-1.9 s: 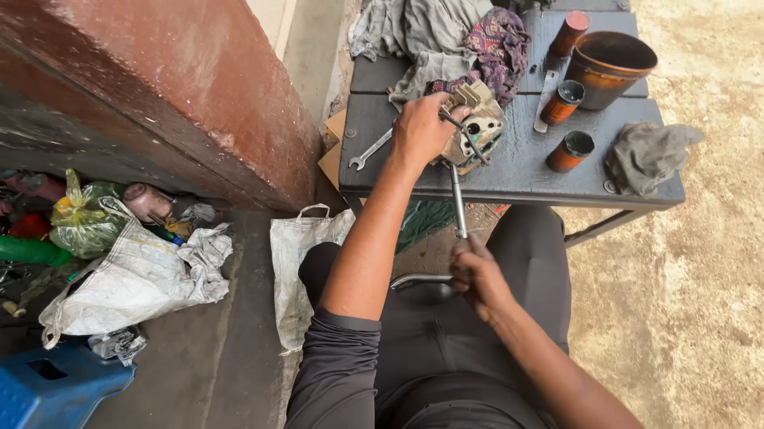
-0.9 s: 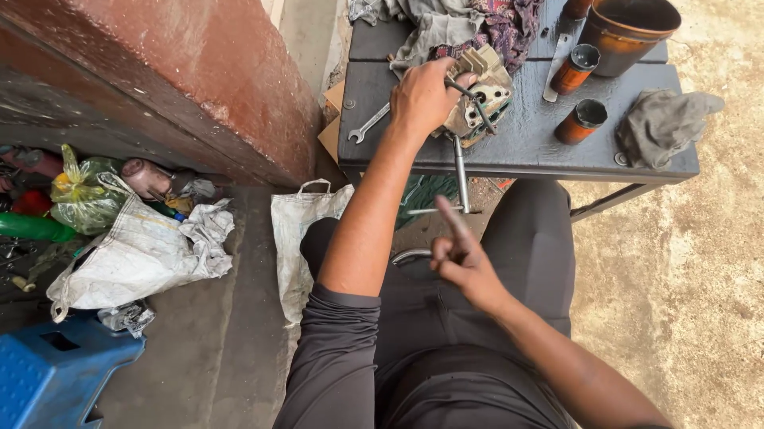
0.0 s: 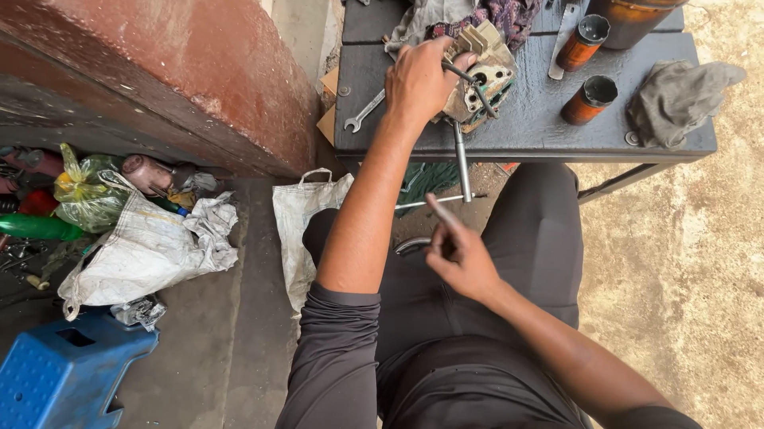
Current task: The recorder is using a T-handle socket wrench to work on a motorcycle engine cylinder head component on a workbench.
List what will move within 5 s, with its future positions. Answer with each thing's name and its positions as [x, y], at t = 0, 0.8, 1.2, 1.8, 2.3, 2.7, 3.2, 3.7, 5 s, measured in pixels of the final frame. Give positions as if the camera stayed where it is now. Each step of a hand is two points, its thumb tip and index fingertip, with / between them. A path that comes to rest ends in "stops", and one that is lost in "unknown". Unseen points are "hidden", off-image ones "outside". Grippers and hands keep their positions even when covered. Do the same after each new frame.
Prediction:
right hand: [431, 255]/[430, 193] [434, 248]/[443, 185] [458, 207]/[481, 166] [471, 194]/[474, 164] [494, 188]/[481, 177] [472, 195]/[460, 187] [489, 185]/[482, 187] [497, 165]/[478, 193] [443, 214]/[464, 203]

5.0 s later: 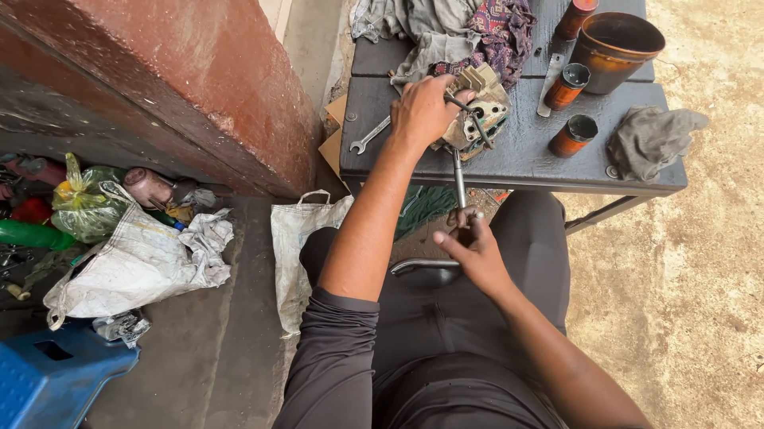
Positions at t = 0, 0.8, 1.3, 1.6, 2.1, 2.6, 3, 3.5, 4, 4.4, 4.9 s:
left hand: [471, 95]/[456, 80] [471, 102]/[459, 75] [469, 101]/[448, 99] [466, 103]/[444, 103] [467, 103]/[448, 92] [464, 100]/[445, 98] [465, 98]/[445, 96] [468, 100]/[455, 80] stops
right hand: [439, 236]/[459, 227] [468, 233]/[459, 228] [489, 226]/[476, 231] [458, 246]/[458, 231] [465, 250]/[477, 206] [428, 272]/[438, 213] [426, 265]/[437, 216] [463, 245]/[491, 209] [418, 277]/[436, 220] [421, 266]/[439, 221] [456, 248]/[494, 207]

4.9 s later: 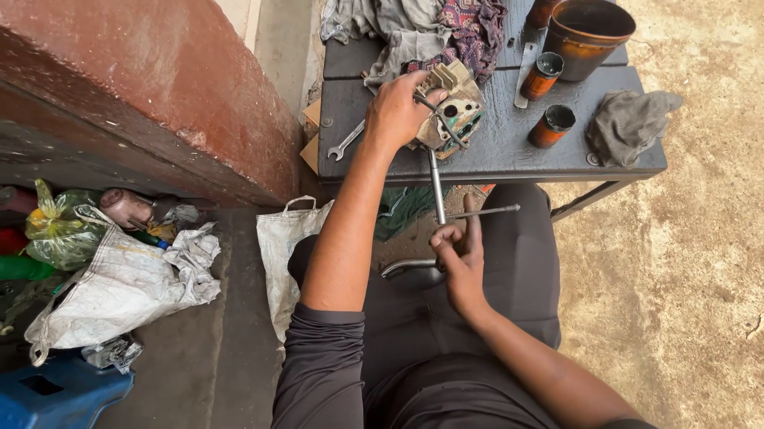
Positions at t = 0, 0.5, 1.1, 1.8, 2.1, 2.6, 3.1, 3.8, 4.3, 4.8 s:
right hand: [437, 241]/[472, 197] [395, 275]/[408, 213] [430, 243]/[468, 192] [432, 232]/[465, 192] [413, 244]/[428, 219] [429, 235]/[463, 189] [395, 269]/[421, 211] [418, 253]/[455, 201] [391, 273]/[400, 216] [419, 250]/[429, 212]

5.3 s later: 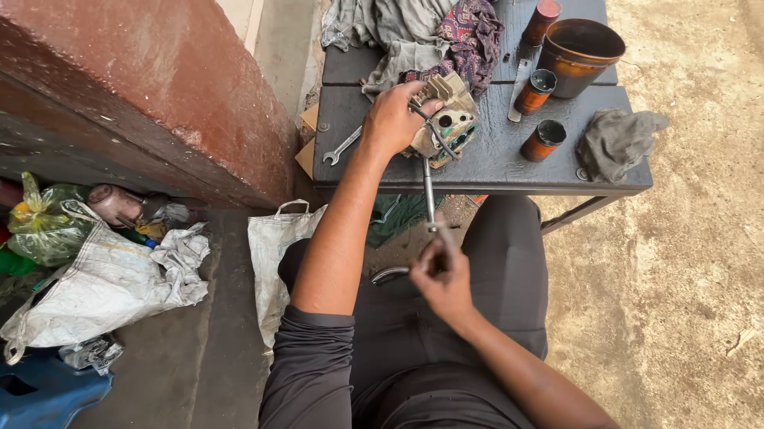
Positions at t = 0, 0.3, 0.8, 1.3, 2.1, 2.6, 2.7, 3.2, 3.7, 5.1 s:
right hand: [414, 264]/[439, 212] [430, 245]/[462, 198] [402, 279]/[413, 216] [399, 271]/[408, 219] [397, 269]/[411, 221] [423, 249]/[450, 202] [415, 264]/[444, 205] [392, 279]/[395, 217] [419, 253]/[426, 226] [396, 280]/[403, 215]

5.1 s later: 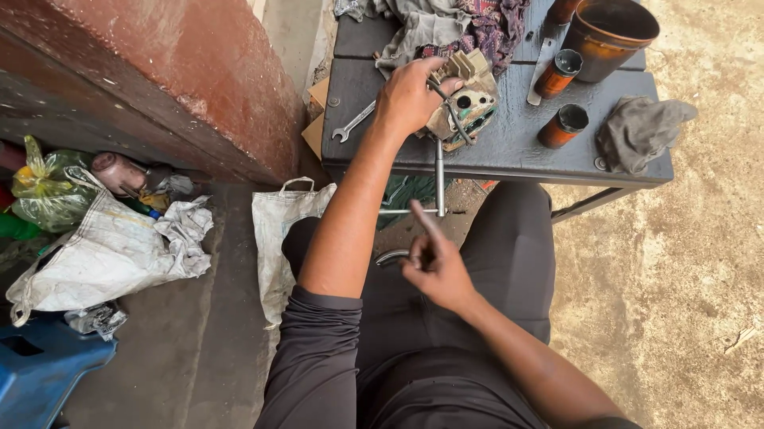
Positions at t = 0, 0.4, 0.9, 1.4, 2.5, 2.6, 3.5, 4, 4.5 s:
right hand: [404, 267]/[416, 201] [408, 261]/[423, 201] [411, 260]/[417, 202] [429, 242]/[451, 193] [402, 260]/[410, 205] [427, 237]/[445, 196] [441, 234]/[474, 183] [420, 254]/[440, 195] [401, 265]/[405, 204]

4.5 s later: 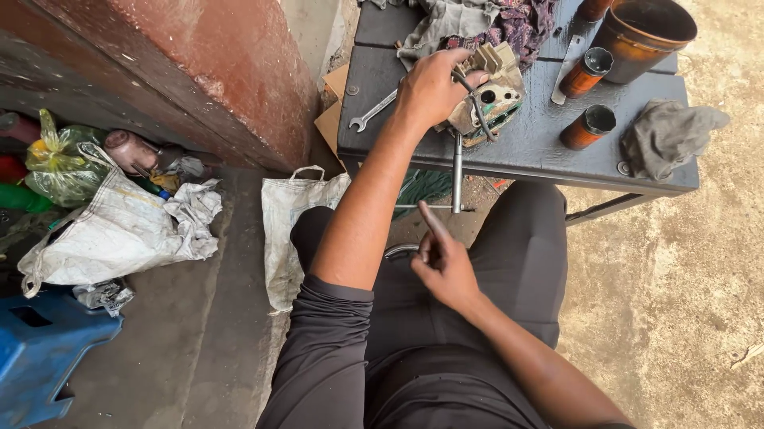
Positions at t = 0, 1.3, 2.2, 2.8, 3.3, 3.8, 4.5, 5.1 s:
right hand: [418, 261]/[425, 200] [416, 256]/[424, 197] [421, 255]/[434, 202] [456, 244]/[491, 188] [428, 264]/[440, 196] [425, 258]/[435, 197] [434, 253]/[447, 198] [429, 243]/[449, 196]

